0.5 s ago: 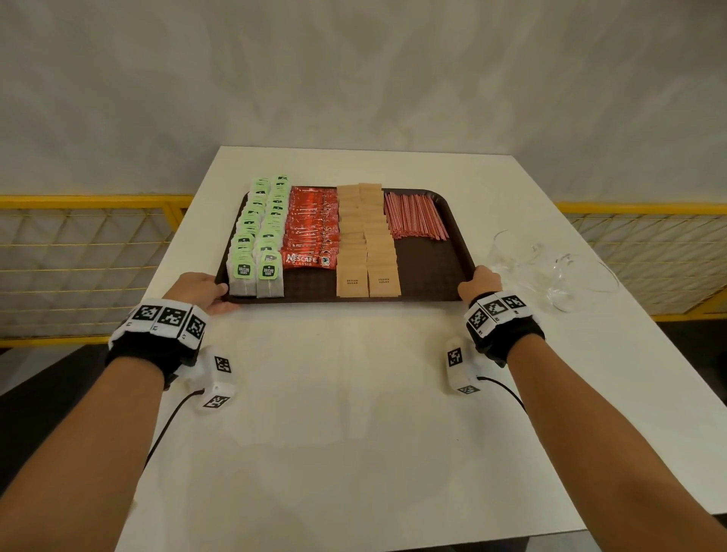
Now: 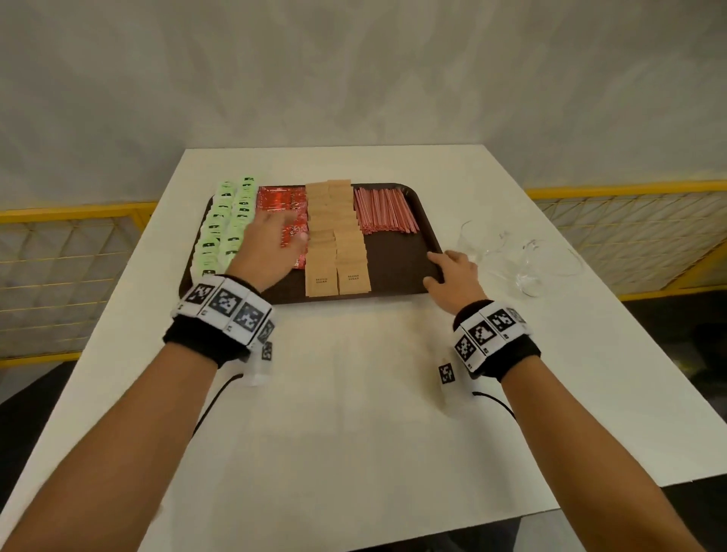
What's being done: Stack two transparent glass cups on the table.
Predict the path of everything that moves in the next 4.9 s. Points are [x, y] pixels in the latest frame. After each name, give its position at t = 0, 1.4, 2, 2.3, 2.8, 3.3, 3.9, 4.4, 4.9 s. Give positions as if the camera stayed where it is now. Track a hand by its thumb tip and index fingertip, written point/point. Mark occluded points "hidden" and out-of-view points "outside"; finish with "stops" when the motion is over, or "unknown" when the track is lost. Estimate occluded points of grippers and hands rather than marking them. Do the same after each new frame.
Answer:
transparent glass cup: [480, 242] [486, 219] [485, 201] [485, 198] [483, 200] [484, 198] [483, 197] [501, 192] [501, 192]
transparent glass cup: [545, 267] [537, 258] [518, 257] [509, 258] [500, 243] [496, 246] [500, 242] [503, 241] [506, 235]
left hand: [303, 231]/[294, 210] [488, 243]/[459, 217] [485, 226]/[465, 198] [485, 219]/[465, 192] [482, 220]/[463, 197] [484, 220]/[462, 197] [484, 219]/[462, 198] [497, 260]/[476, 222] [511, 255]/[489, 228]
right hand: [427, 276]/[431, 251] [526, 284]/[539, 255] [534, 285]/[530, 239] [536, 271]/[526, 266] [518, 255]/[527, 251] [515, 254]/[515, 257] [514, 254]/[524, 250] [523, 257]/[515, 247] [518, 251]/[518, 242]

